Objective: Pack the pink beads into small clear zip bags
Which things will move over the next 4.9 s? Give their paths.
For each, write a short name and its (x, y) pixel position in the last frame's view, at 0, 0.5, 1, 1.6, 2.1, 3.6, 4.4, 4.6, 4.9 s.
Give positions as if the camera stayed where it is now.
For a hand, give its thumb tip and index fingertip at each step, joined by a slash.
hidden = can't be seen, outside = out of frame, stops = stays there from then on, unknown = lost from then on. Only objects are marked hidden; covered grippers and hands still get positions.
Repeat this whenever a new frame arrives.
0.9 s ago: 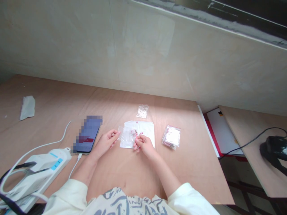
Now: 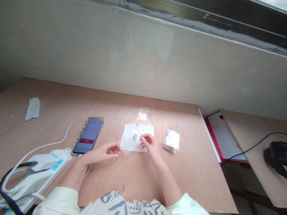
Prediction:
small clear zip bag: (130, 142) (132, 150) (133, 148) (135, 149) (143, 113) hidden hidden hidden hidden
small clear zip bag: hidden hidden hidden hidden hidden (132, 144) (132, 141) (137, 140) (132, 139)
left hand: (121, 150)/(121, 150) (132, 139)/(132, 143) (132, 138)/(130, 142) (134, 135)/(132, 141) (122, 136)/(124, 135) (131, 145)/(124, 150) (130, 135)/(124, 141) (135, 139)/(131, 146) (125, 134)/(128, 138)
right hand: (141, 138)/(141, 139) (140, 140)/(141, 143) (138, 138)/(139, 141) (139, 138)/(140, 142) (146, 113)/(145, 114) (136, 144)/(136, 146) (138, 137)/(140, 143) (134, 138)/(134, 139) (138, 138)/(135, 137)

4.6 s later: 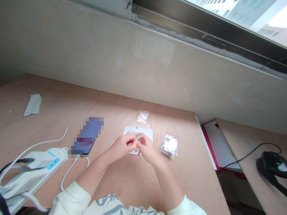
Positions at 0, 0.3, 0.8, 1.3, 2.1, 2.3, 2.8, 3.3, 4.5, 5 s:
small clear zip bag: (138, 142) (132, 141) (127, 142) (127, 142) (130, 140) (132, 140) (133, 152) (136, 149) (134, 153) (144, 116)
left hand: (136, 141)/(132, 147) (126, 135)/(128, 140) (119, 140)/(119, 146) (120, 141)/(118, 142) (126, 136)/(124, 136) (124, 146)/(124, 147) (134, 138)/(134, 144) (133, 139)/(134, 143) (134, 138)/(130, 145) (124, 137)/(124, 140)
right hand: (135, 140)/(135, 141) (139, 139)/(136, 139) (136, 142)/(137, 145) (135, 144)/(136, 147) (138, 144)/(139, 143) (142, 141)/(142, 140) (142, 141)/(142, 142) (143, 140)/(144, 143) (139, 139)/(139, 143) (146, 117)/(147, 117)

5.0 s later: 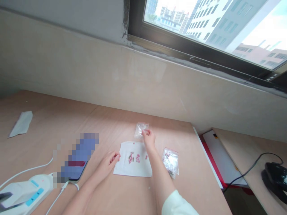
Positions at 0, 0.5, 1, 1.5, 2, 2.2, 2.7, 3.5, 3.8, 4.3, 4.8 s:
small clear zip bag: hidden (168, 159) (149, 159) (132, 167) (129, 170) (130, 167) (128, 165) (120, 165) (120, 165) (124, 163) (130, 163)
left hand: (120, 156)/(120, 159) (120, 157)/(120, 159) (128, 160)/(129, 164) (132, 172)/(125, 178) (130, 165)/(123, 172) (131, 167)/(124, 175) (126, 163)/(120, 170) (114, 161)/(112, 167) (114, 162)/(111, 168) (118, 157)/(114, 164) (122, 168)/(119, 172)
right hand: (143, 131)/(144, 131) (168, 157)/(172, 153) (157, 166)/(153, 164) (134, 168)/(134, 172) (131, 165)/(134, 171) (131, 164)/(133, 171) (130, 166)/(133, 169) (130, 166)/(132, 168) (130, 166)/(131, 167) (132, 166)/(133, 167) (140, 162)/(139, 163)

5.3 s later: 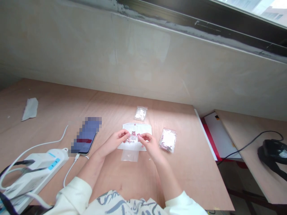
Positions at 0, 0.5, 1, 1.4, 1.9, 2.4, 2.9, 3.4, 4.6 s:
small clear zip bag: (131, 148) (130, 143) (129, 144) (131, 142) (140, 115) (141, 112) hidden hidden hidden
small clear zip bag: hidden hidden hidden hidden hidden hidden (168, 140) (131, 142) (125, 142)
left hand: (131, 134)/(129, 139) (129, 133)/(128, 138) (132, 134)/(128, 141) (131, 134)/(127, 141) (123, 135)/(124, 140) (123, 136)/(123, 141) (125, 136)/(125, 139) (132, 141)/(125, 146) (118, 138)/(119, 145)
right hand: (139, 137)/(139, 137) (139, 134)/(139, 136) (135, 133)/(135, 136) (134, 133)/(135, 137) (143, 117)/(145, 120) (159, 122)/(162, 120) (167, 138)/(164, 138) (137, 142)/(135, 144) (130, 135)/(128, 133)

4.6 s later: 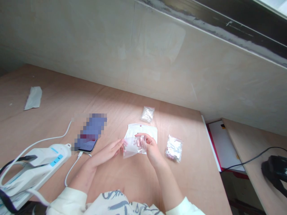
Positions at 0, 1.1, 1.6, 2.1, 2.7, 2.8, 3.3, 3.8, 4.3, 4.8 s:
small clear zip bag: (133, 146) (135, 141) (138, 140) (137, 141) (136, 149) (137, 151) (138, 152) (141, 155) (139, 153) (150, 114)
left hand: (125, 140)/(126, 147) (131, 137)/(127, 145) (135, 135)/(131, 143) (133, 137)/(127, 146) (131, 136)/(131, 142) (135, 137)/(134, 143) (136, 138)/(134, 143) (140, 139)/(136, 146) (139, 138)/(134, 146) (129, 134)/(127, 139)
right hand: (140, 138)/(137, 136) (142, 143)/(143, 146) (144, 143)/(144, 145) (144, 142)/(144, 144) (148, 140)/(144, 139) (147, 139)/(144, 137) (146, 138)/(147, 142) (143, 139)/(144, 143) (144, 139)/(143, 143) (151, 117)/(151, 120)

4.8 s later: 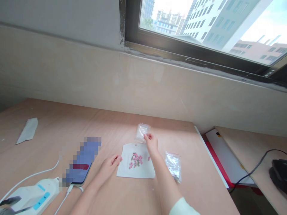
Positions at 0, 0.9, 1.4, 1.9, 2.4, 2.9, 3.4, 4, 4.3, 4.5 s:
small clear zip bag: hidden (174, 168) (136, 167) (131, 176) (133, 166) (127, 166) (124, 166) (127, 165) (127, 165) (131, 166)
left hand: (123, 156)/(122, 163) (123, 157)/(123, 161) (134, 169)/(128, 175) (132, 167)/(125, 173) (133, 169)/(130, 177) (120, 164)/(118, 171) (116, 160)/(115, 168) (121, 159)/(116, 171) (123, 161)/(119, 172) (123, 174)/(121, 181)
right hand: (145, 135)/(145, 138) (174, 167)/(170, 165) (143, 168)/(139, 166) (135, 165)/(137, 172) (135, 166)/(134, 166) (135, 163)/(138, 163) (133, 168)/(135, 170) (135, 167)/(136, 169) (136, 167)/(136, 169) (143, 162)/(142, 162)

